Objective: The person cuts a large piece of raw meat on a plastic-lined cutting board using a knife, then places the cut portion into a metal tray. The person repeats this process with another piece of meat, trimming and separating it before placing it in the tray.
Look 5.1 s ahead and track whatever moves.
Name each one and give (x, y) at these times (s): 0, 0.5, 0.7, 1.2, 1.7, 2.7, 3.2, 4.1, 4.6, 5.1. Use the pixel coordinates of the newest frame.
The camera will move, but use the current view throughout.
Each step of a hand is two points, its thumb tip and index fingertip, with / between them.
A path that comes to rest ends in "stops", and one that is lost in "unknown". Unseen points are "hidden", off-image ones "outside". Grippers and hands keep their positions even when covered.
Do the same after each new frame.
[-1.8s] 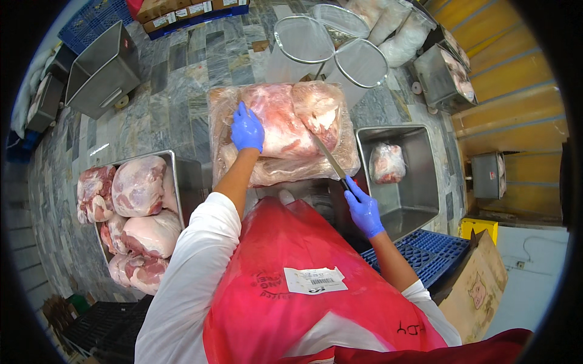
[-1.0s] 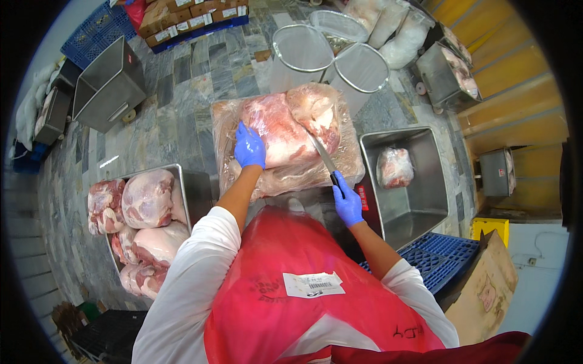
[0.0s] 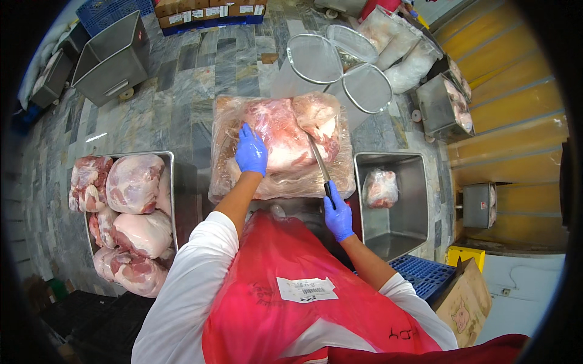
black-handled butcher knife: (322, 169) (322, 169) (331, 166) (363, 166) (356, 163) stops
clear plastic meat bag: (288, 144) (288, 144) (288, 144) (288, 144) (291, 142) (280, 131) (290, 124) (297, 145) (284, 178) (285, 183)
left hand: (256, 134)/(244, 126) (248, 135)/(238, 131) (243, 131)/(233, 129) (239, 130)/(228, 128) (225, 152)/(219, 155) (208, 189)/(187, 180) (204, 211)/(188, 207) (248, 178)/(232, 171) (250, 177)/(243, 171) (264, 175)/(260, 169)
right hand: (327, 199)/(332, 181) (311, 197)/(321, 182) (320, 200)/(327, 182) (339, 194)/(351, 182) (323, 135)/(325, 132) (320, 114)/(317, 117) (322, 105)/(321, 108) (345, 149)/(343, 148) (328, 164)/(326, 162) (324, 159)/(324, 157)

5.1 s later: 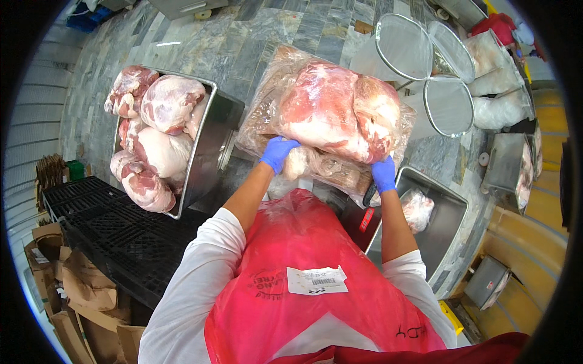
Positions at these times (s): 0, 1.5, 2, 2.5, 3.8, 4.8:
large raw pork leg: (338, 111) (324, 121) (334, 122) (359, 123) (359, 123) (354, 122)
clear plastic meat bag: (319, 159) (291, 168) (303, 144) (266, 169) (303, 162) (291, 169)
left hand: (299, 142)/(299, 134) (274, 138)/(275, 145) (274, 98)/(273, 109) (252, 148)/(258, 151) (291, 120)/(298, 125) (291, 138)/(297, 140)
right hand: (371, 155)/(373, 152) (328, 187)/(326, 191) (353, 176)/(351, 176) (285, 189)/(289, 189) (373, 175)/(384, 167) (383, 146)/(381, 145)

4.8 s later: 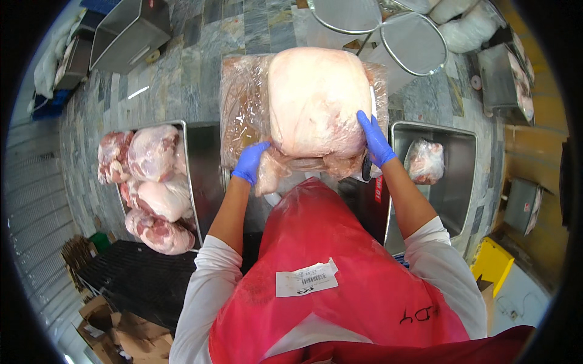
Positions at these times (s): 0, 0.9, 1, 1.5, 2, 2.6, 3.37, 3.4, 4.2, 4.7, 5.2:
large raw pork leg: (319, 103) (285, 123) (275, 123) (308, 105) (310, 111) (301, 112) stops
clear plastic meat bag: (284, 167) (242, 191) (231, 196) (293, 147) (288, 160) (270, 139) (294, 94) (295, 91) (301, 141) (301, 115) (311, 109)
left hand: (268, 141)/(275, 140) (228, 154)/(234, 154) (218, 153)/(226, 150) (303, 151)/(305, 153) (290, 190)/(287, 188) (256, 141)/(240, 116) (273, 115)/(261, 101) (272, 112)/(259, 99) (297, 160)/(297, 148) (301, 155)/(299, 148) (266, 143)/(266, 134)
right hand: (360, 114)/(360, 112) (331, 131)/(314, 132) (322, 129)/(299, 130) (359, 126)/(336, 123) (324, 99)/(347, 77) (283, 165)/(283, 162) (329, 65)/(328, 67) (335, 67)/(333, 68) (295, 154)/(295, 140) (274, 46)/(276, 46) (382, 91)/(377, 96)

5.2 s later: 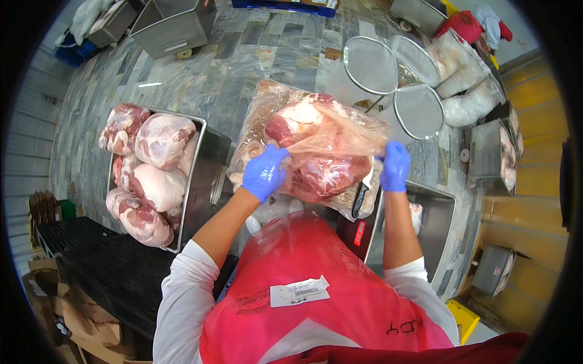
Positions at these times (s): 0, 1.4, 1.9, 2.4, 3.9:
large raw pork leg: (319, 147) (314, 147) (319, 150) (315, 151) (314, 160)
clear plastic meat bag: (328, 144) (298, 145) (303, 155) (291, 151) (285, 136)
left hand: (283, 162)/(285, 154) (307, 174)/(321, 141) (301, 166)/(301, 150) (276, 159)/(275, 146) (290, 127)/(283, 110)
right hand: (386, 143)/(381, 146) (337, 140)/(335, 132) (327, 167)/(334, 159) (316, 193)/(312, 181) (350, 203)/(364, 199)

